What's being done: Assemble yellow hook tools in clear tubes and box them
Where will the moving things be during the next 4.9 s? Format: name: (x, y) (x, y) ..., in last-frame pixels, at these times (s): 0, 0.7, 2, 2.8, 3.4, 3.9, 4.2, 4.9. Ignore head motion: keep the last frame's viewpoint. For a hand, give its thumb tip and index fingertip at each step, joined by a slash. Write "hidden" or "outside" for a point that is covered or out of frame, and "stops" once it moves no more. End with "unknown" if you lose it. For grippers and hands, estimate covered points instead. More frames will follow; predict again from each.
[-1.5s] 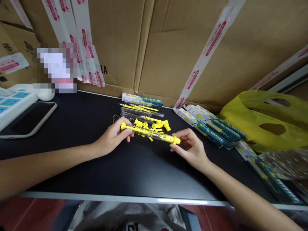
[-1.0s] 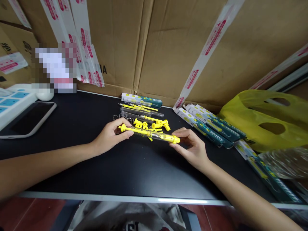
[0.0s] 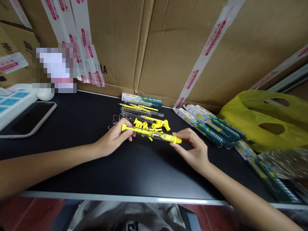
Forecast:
yellow hook tool in clear tube: (151, 134) (151, 136) (151, 136) (151, 136) (151, 137) (157, 137) (156, 138) (149, 135)
left hand: (131, 130)/(132, 130) (132, 131)/(131, 131) (132, 130)/(131, 131) (132, 131)/(131, 131) (132, 131)/(132, 131) (136, 138)/(138, 134) (136, 137)/(139, 134) (132, 132)/(129, 131)
right hand: (171, 145)/(173, 138) (170, 149)/(172, 141) (171, 148)/(173, 140) (171, 148)/(173, 144) (170, 149)/(172, 141) (177, 146)/(185, 139) (182, 147)/(186, 142) (171, 148)/(174, 140)

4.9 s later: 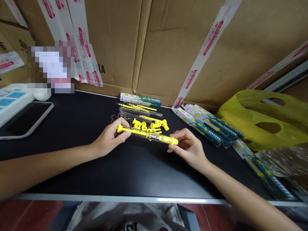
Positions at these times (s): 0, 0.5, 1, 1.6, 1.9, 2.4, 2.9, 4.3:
yellow hook tool in clear tube: (148, 135) (149, 136) (149, 136) (148, 135) (149, 136) (149, 135) (149, 136) (117, 140)
left hand: (130, 132)/(128, 131) (131, 131)/(128, 132) (131, 132)/(128, 133) (131, 131)/(130, 132) (132, 132)/(129, 133) (131, 132)/(130, 132) (132, 132)/(130, 133) (126, 122)/(130, 126)
right hand: (169, 147)/(172, 140) (169, 146)/(173, 141) (169, 146)/(172, 139) (168, 145)/(170, 140) (169, 148)/(169, 140) (169, 145)/(171, 140) (169, 146)/(171, 139) (135, 121)/(131, 109)

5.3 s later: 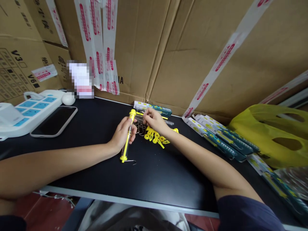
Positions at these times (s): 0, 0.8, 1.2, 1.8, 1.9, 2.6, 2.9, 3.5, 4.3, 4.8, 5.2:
yellow hook tool in clear tube: (128, 136) (144, 159) (145, 162) (144, 163) (145, 164) (147, 163) (148, 162) (146, 156) stops
metal wire loop handle: (142, 125) (168, 147) (169, 147) (169, 150) (168, 151) (170, 142) (172, 141) (174, 139) (175, 139) (173, 140) (174, 142)
left hand: (132, 119)/(136, 121) (161, 142)/(157, 147) (164, 145)/(161, 148) (166, 146)/(161, 150) (168, 146)/(161, 150) (166, 141)/(162, 149) (165, 139)/(163, 151) (164, 138)/(162, 151) (164, 136)/(159, 152) (163, 133)/(160, 151) (161, 135)/(159, 152)
right hand: (143, 116)/(145, 116) (167, 144)/(170, 153) (170, 144)/(170, 148) (169, 146)/(170, 150) (168, 146)/(169, 149) (165, 144)/(171, 143) (166, 143)/(172, 145) (169, 145)/(176, 144) (170, 145)/(176, 144) (168, 145)/(170, 145) (168, 146)/(168, 151)

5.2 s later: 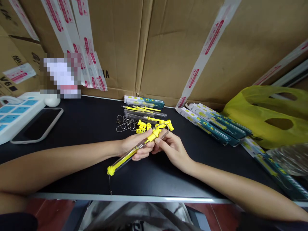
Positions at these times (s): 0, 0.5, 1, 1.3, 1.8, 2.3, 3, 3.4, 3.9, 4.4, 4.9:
yellow hook tool in clear tube: (135, 151) (134, 150) (134, 150) (138, 153) (142, 155) (142, 157) (142, 153) (163, 132) (166, 133) (177, 125) (177, 125)
metal wire loop handle: (162, 135) (162, 134) (161, 134) (165, 135) (164, 143) (169, 152) (162, 147) (173, 124) (171, 120) (183, 113) (185, 118)
left hand: (151, 128)/(148, 146) (151, 128)/(146, 146) (151, 128)/(149, 146) (152, 136)/(154, 150) (160, 145)/(157, 147) (162, 150)/(159, 154) (159, 140)/(159, 144) (157, 138)/(164, 142) (164, 147)/(163, 140) (160, 156)/(161, 133) (160, 153)/(163, 133)
right hand: (156, 140)/(158, 144) (157, 140)/(157, 145) (157, 138)/(159, 144) (171, 132)/(168, 138) (167, 141)/(161, 136) (165, 152)/(159, 144) (161, 147)/(152, 138) (174, 120)/(168, 114) (175, 118)/(169, 113) (189, 108)/(182, 108) (191, 105)/(184, 107)

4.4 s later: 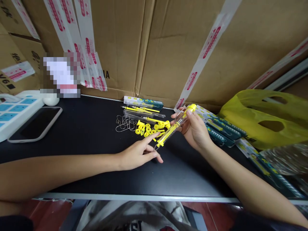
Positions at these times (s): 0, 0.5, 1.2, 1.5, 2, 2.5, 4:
yellow hook tool in clear tube: (176, 126) (176, 125) (179, 123) (172, 131) (150, 147) (145, 153) (136, 142)
metal wire loop handle: (182, 114) (183, 118) (186, 115) (180, 121) (161, 149) hidden hidden
long teal and white box: (214, 123) (214, 123) (214, 123) (214, 123) (214, 123) (215, 124) (179, 148)
left hand: (159, 155)/(161, 133) (159, 152)/(162, 133) (160, 154)/(161, 132) (154, 144)/(158, 133) (155, 149)/(163, 135) (153, 159)/(157, 148) (142, 145)/(145, 139)
right hand: (188, 109)/(181, 109) (190, 106)/(183, 108) (191, 106)/(184, 109) (183, 114)/(178, 117) (168, 133)/(164, 132) (198, 116)/(204, 112) (166, 153)/(156, 137)

